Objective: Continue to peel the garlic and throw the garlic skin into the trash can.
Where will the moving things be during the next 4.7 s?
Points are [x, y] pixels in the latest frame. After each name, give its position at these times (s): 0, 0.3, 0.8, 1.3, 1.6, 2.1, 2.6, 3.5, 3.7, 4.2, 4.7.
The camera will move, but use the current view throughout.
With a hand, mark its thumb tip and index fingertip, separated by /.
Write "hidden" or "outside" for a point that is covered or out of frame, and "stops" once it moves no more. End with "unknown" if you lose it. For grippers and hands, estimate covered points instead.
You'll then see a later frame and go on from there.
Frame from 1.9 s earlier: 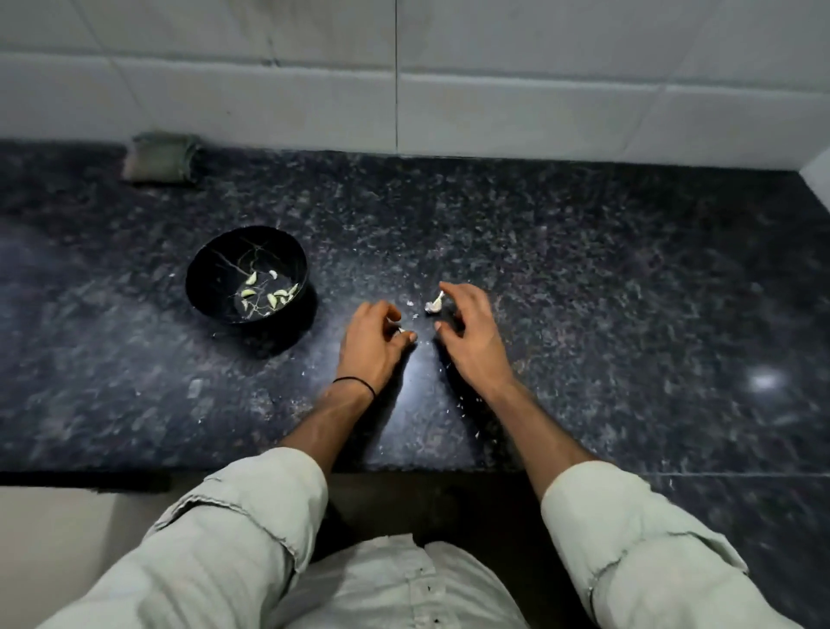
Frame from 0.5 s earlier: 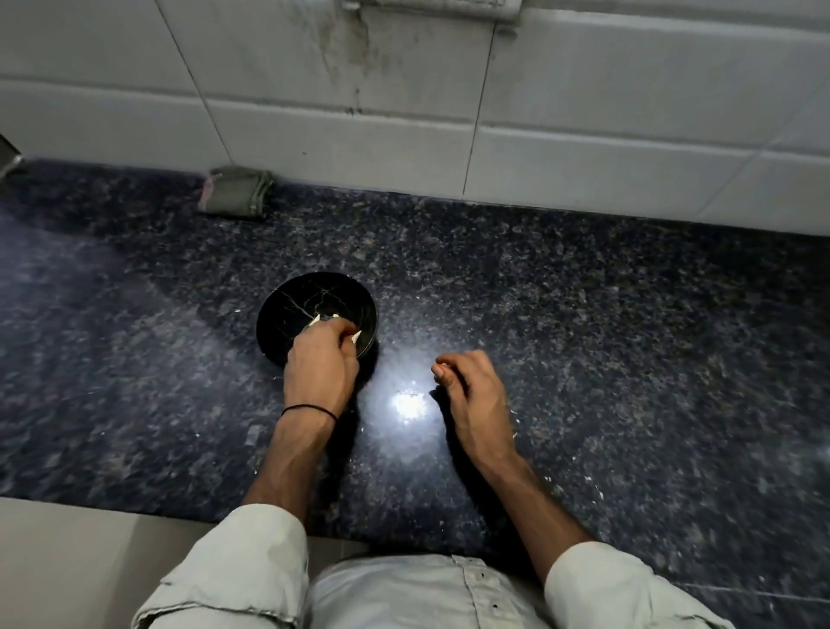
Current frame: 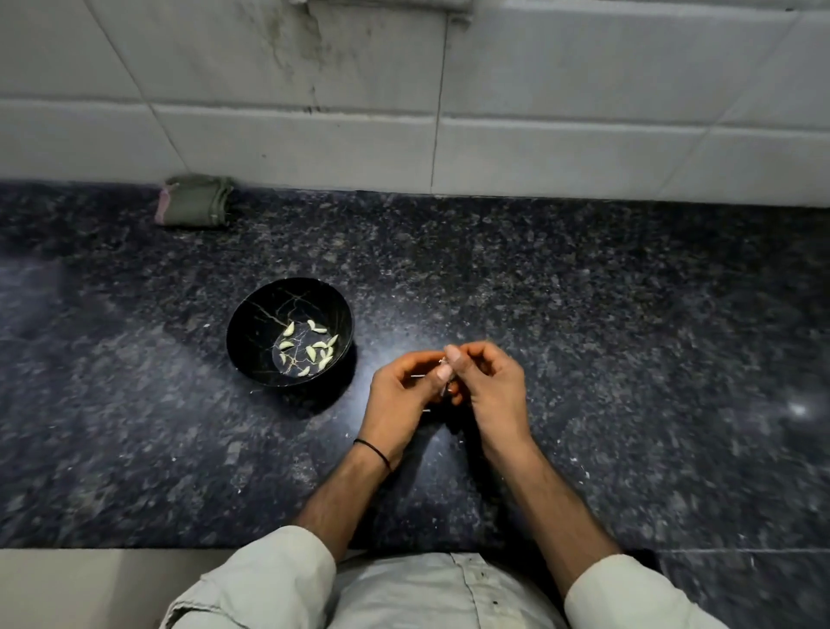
garlic bulb remnant with stem: [444, 364] [451, 362] [456, 366] [463, 384] [470, 377] [455, 397] [441, 415] [458, 369] stops
garlic clove: hidden hidden hidden hidden hidden hidden [495, 374] hidden hidden [472, 416] [474, 420]
left hand: [448, 369]/[450, 360] [449, 373]/[450, 358] [453, 375]/[457, 359] [458, 380]/[463, 369] [463, 378]/[469, 363] [471, 380]/[482, 370] [460, 373]/[465, 362] [475, 399]/[486, 386] [474, 403]/[483, 396] [472, 419]/[476, 418] [474, 426]/[475, 423]
right hand: [450, 349]/[450, 359] [459, 369]/[457, 365] [463, 372]/[459, 376] [468, 381]/[462, 383] [474, 379]/[467, 380] [481, 380]/[470, 385] [501, 372]/[487, 382] [478, 387]/[480, 386] [477, 392]/[476, 394] [477, 413]/[473, 416] [477, 418]/[474, 423]

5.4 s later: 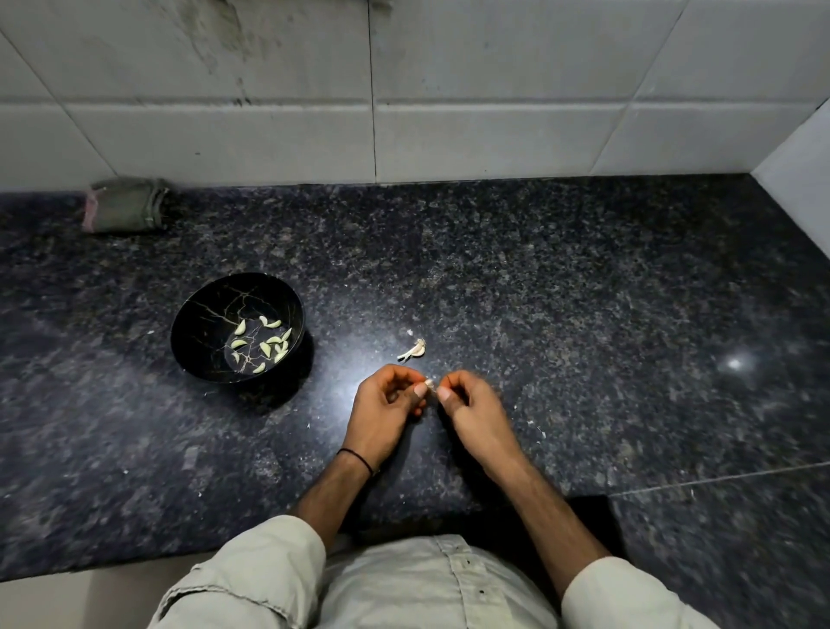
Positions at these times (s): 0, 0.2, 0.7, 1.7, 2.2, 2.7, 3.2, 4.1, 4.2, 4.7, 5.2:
garlic clove: [428, 384] [427, 382] hidden hidden [429, 367] [436, 379] [440, 378] [446, 377] [446, 379] [435, 380] [434, 376]
left hand: [423, 389]/[422, 386] [417, 387]/[418, 383] [425, 381]/[431, 378] [418, 368]/[424, 375] [421, 360]/[427, 372] [432, 379]/[430, 376] [432, 379]/[438, 376] [446, 375]/[453, 388] [441, 376]/[447, 386] [432, 373]/[436, 379] [432, 370]/[437, 377]
right hand: [441, 388]/[438, 394] [437, 394]/[438, 388] [437, 379]/[440, 388] [432, 364]/[440, 383] [442, 357]/[439, 383] [457, 371]/[442, 359] [456, 373]/[443, 361] [454, 365]/[453, 360] [454, 365]/[452, 360] [441, 368]/[440, 377] [442, 361]/[446, 381]

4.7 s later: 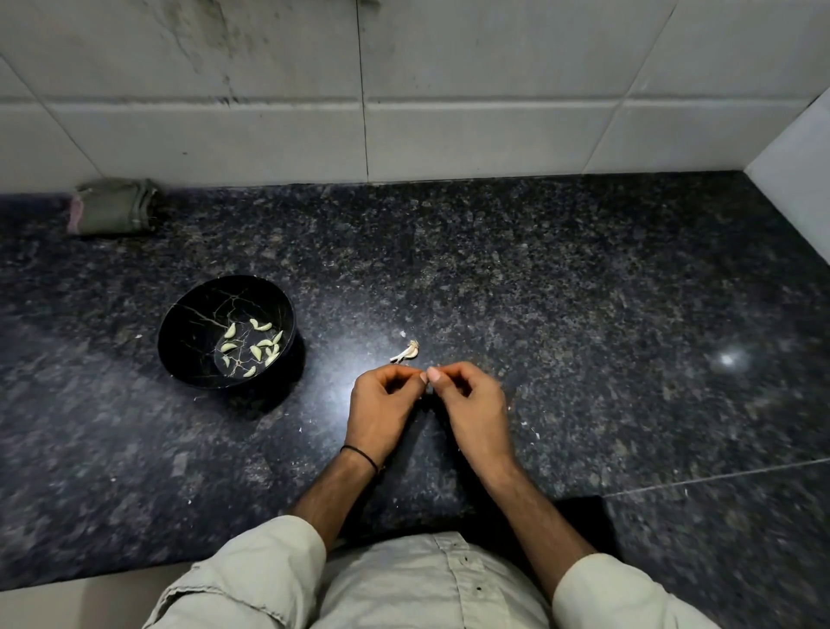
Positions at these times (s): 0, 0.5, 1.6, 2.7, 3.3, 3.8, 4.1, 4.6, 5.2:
garlic clove: [428, 383] [427, 379] [405, 372] [268, 349] hidden hidden hidden hidden hidden
bits of garlic skin: hidden hidden [414, 387] [414, 387] [443, 397] [468, 405] [483, 410] hidden hidden
left hand: [424, 375]/[429, 382] [425, 372]/[430, 380] [398, 368]/[400, 372] [259, 352]/[265, 342] [372, 385]/[380, 377] [397, 405]/[406, 403] [417, 416]/[426, 414] [428, 424]/[438, 422] [466, 418]/[478, 417]
right hand: [433, 370]/[432, 380] [435, 363]/[439, 384] [437, 379]/[425, 374] [430, 383]/[422, 377] [410, 387]/[400, 367] [507, 442]/[488, 427] [491, 411]/[481, 404] [539, 450]/[502, 433] [546, 436]/[530, 427]

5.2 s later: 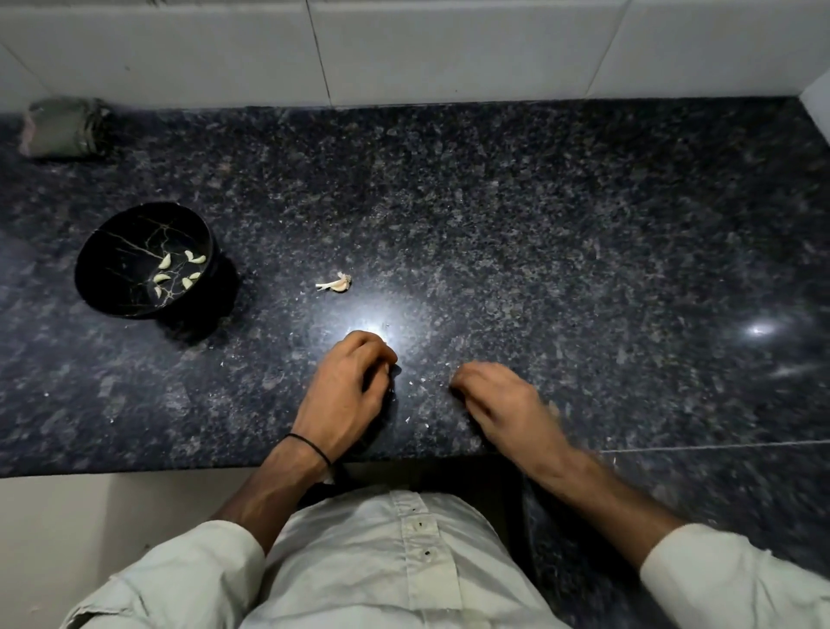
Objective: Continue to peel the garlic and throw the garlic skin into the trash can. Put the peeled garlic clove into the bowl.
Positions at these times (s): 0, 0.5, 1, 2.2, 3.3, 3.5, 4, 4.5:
bits of garlic skin: hidden [490, 360] [633, 613] outside hidden hidden hidden hidden
left hand: [381, 365]/[393, 364] [409, 359]/[423, 360] [589, 526]/[601, 537] outside outside outside [393, 589]/[420, 616] [291, 320]/[305, 318]
right hand: [468, 390]/[453, 380] [492, 363]/[492, 350] [629, 613]/[644, 605] outside outside outside outside [365, 336]/[362, 325]

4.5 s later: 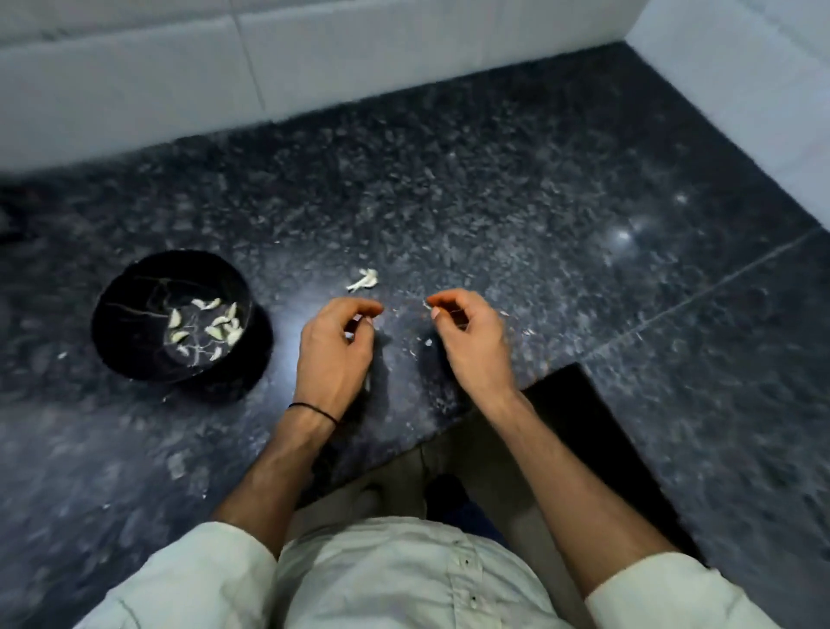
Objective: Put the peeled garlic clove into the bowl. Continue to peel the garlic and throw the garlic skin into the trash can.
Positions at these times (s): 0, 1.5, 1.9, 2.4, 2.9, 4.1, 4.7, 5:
garlic bulb remnant with stem: [366, 280] [382, 273] [387, 281] [375, 269] [374, 277] stops
garlic clove: hidden hidden hidden hidden [404, 278] [407, 299] [407, 293] [409, 292]
left hand: [364, 320]/[383, 312] [385, 281]/[382, 274] [378, 284]/[388, 286] [375, 272]/[375, 274] [361, 282]/[368, 269] [398, 298]/[404, 291] stops
right hand: [435, 312]/[427, 304] [391, 277]/[385, 280] [395, 281]/[388, 284] [403, 257]/[407, 278] [413, 269]/[403, 274] [415, 289]/[407, 297] [413, 284]/[409, 292] [416, 282]/[413, 288]

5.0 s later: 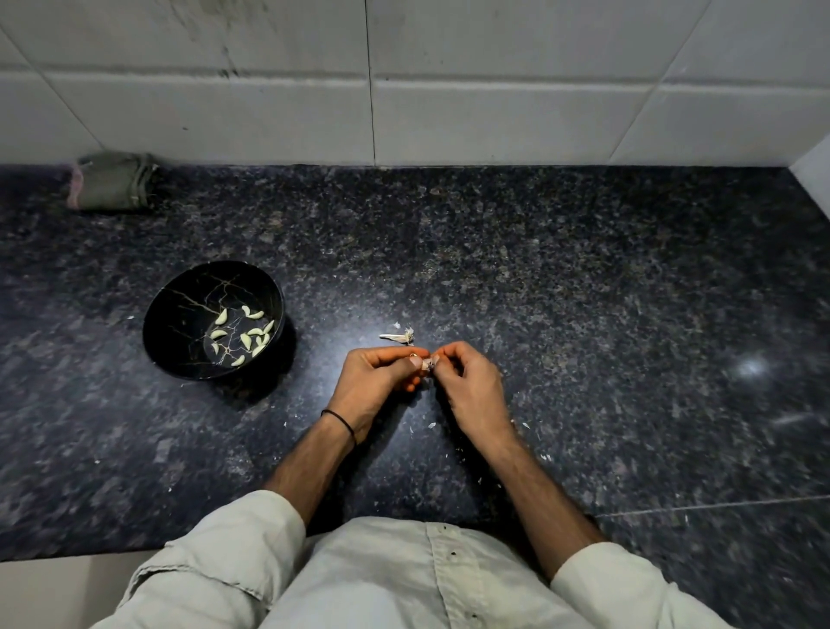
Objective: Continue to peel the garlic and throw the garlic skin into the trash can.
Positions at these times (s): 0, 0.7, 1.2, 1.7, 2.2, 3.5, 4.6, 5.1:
garlic clove: [427, 364] [419, 364] [416, 367] [416, 364] [421, 362] [414, 354] stops

